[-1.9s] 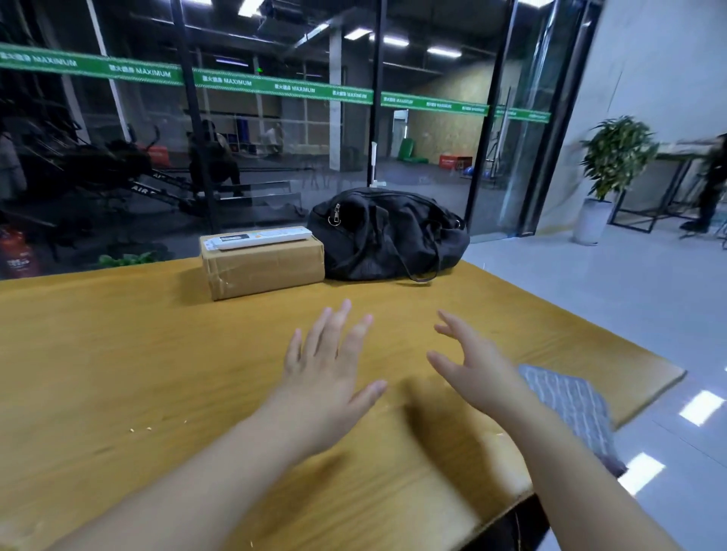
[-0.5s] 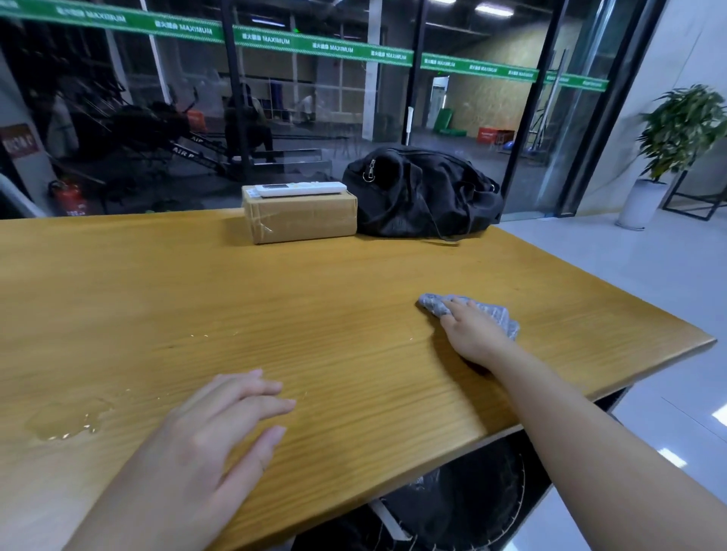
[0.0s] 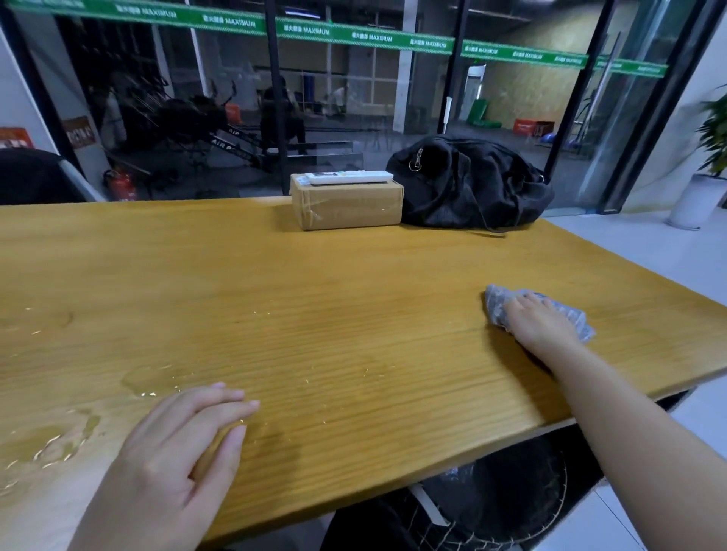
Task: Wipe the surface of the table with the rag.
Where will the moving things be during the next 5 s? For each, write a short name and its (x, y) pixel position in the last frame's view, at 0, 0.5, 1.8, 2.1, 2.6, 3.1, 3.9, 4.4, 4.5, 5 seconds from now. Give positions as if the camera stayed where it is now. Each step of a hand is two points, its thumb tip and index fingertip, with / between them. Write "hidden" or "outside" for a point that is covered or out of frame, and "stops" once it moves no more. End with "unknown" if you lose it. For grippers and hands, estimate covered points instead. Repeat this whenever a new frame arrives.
gray striped rag: (536, 315) (391, 323) (219, 325) (226, 400) (335, 398) (275, 345) (57, 404) (139, 350) (132, 332) (90, 286)
right hand: (513, 301)/(510, 309) (376, 327)/(367, 304) (228, 335)/(209, 321) (261, 396)/(217, 411) (359, 387)/(317, 369) (256, 358)/(261, 327) (64, 416)/(61, 412) (144, 347)/(134, 365) (144, 332)/(142, 358) (91, 294)/(95, 287)

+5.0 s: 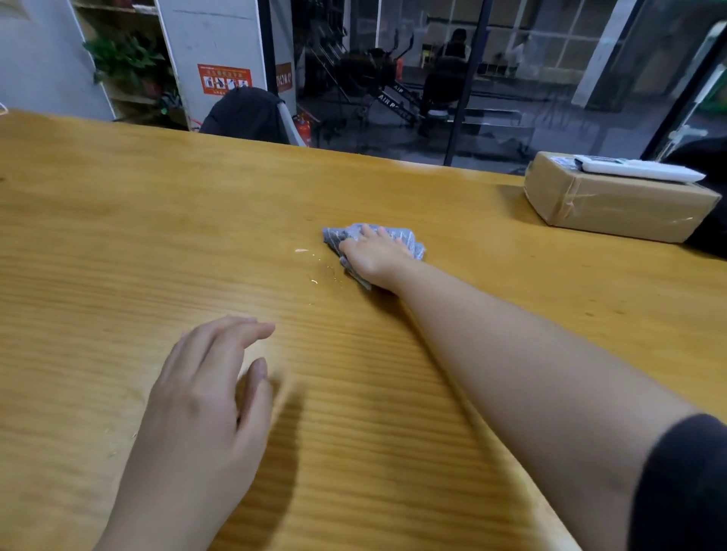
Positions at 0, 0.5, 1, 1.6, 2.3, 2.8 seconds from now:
gray striped rag: (374, 249) (294, 304) (406, 352) (318, 263) (177, 377) (323, 372)
left hand: (260, 362)/(276, 324) (244, 355)/(259, 316) (246, 361)/(262, 326) (207, 361)/(230, 322) (39, 383)/(78, 351) outside/(38, 379)
right hand: (357, 253)/(351, 243) (289, 323)/(261, 308) (395, 377)/(357, 344) (293, 273)/(289, 261) (164, 415)/(104, 393) (288, 404)/(267, 350)

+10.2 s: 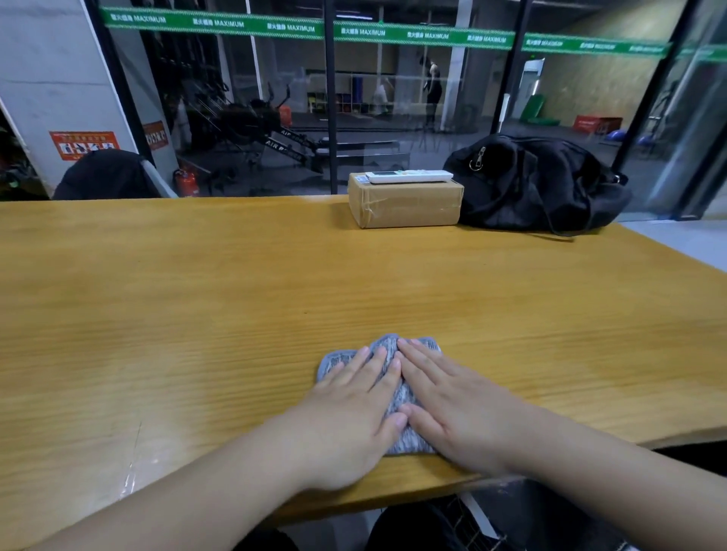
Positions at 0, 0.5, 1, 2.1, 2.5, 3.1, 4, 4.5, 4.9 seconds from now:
gray striped rag: (384, 392) (345, 309) (338, 268) (418, 368) (413, 409) (501, 351) (438, 388) (558, 380) (531, 322)
left hand: (402, 405)/(400, 350) (350, 301)/(350, 275) (345, 256)/(345, 242) (432, 378)/(430, 331) (448, 432)/(440, 364) (522, 342)/(518, 309) (482, 412)/(475, 348) (604, 385)/(598, 341) (556, 308)/(553, 286)
right hand: (405, 408)/(388, 342) (352, 300)/(356, 273) (346, 255)/(350, 243) (431, 373)/(432, 331) (438, 423)/(431, 359) (522, 335)/(514, 307) (475, 383)/(465, 338) (605, 367)/(589, 331) (556, 304)/(550, 284)

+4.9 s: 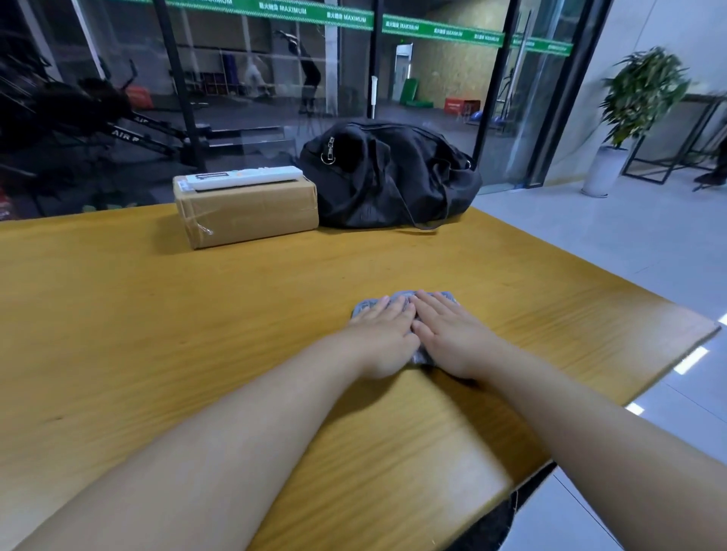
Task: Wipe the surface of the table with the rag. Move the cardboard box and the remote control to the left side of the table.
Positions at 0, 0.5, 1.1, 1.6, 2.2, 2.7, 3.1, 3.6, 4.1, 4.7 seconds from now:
gray striped rag: (409, 322) (309, 293) (325, 373) (407, 383) (429, 401) (435, 398) (435, 398) (435, 398) hidden hidden
brown cardboard box: (247, 209) (247, 209) (247, 209) (247, 209) (247, 209) (247, 209) (247, 209) (247, 209) (246, 206) (227, 217)
white remote control: (243, 177) (243, 177) (243, 177) (243, 177) (243, 177) (243, 177) (243, 177) (243, 177) (243, 177) (219, 182)
left hand: (411, 327)/(410, 297) (300, 290)/(302, 269) (303, 388)/(323, 352) (375, 430)/(414, 399) (290, 381)/(322, 386) (227, 337)/(264, 340) (185, 243)/(216, 243) (185, 202)/(189, 178) (202, 202)/(159, 184) (174, 226)/(169, 198)
right hand: (414, 318)/(410, 293) (303, 282)/(305, 265) (304, 397)/(299, 328) (401, 389)/(385, 345) (398, 387)/(393, 361) (321, 327)/(326, 313) (250, 227)/(244, 222) (285, 189)/(286, 181) (293, 187)/(316, 174) (267, 185)/(297, 186)

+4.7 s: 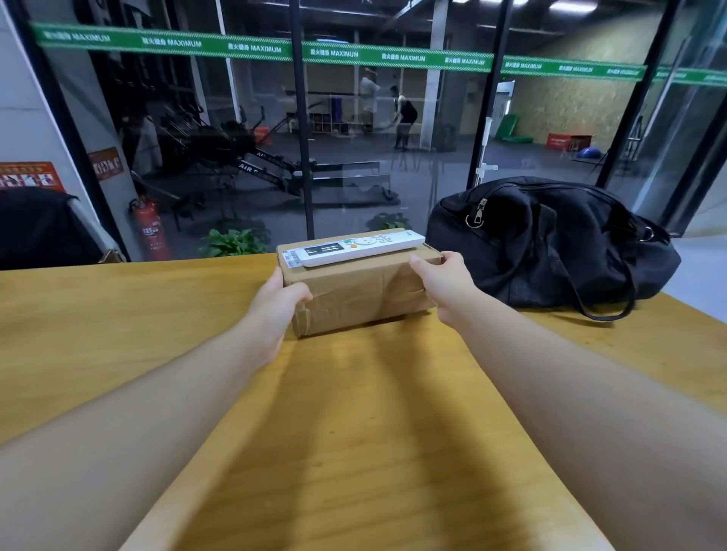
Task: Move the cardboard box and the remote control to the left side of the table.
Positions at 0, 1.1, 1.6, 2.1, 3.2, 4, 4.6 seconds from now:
brown cardboard box: (360, 284) (80, 433) (89, 431) outside outside outside outside
white remote control: (359, 247) (106, 366) (113, 366) outside outside outside outside
left hand: (312, 298)/(310, 263) outside outside outside unknown
right hand: (413, 255)/(440, 254) (176, 336)/(250, 300) (158, 379)/(226, 342) outside/(50, 392) outside outside (30, 399)/(53, 377)

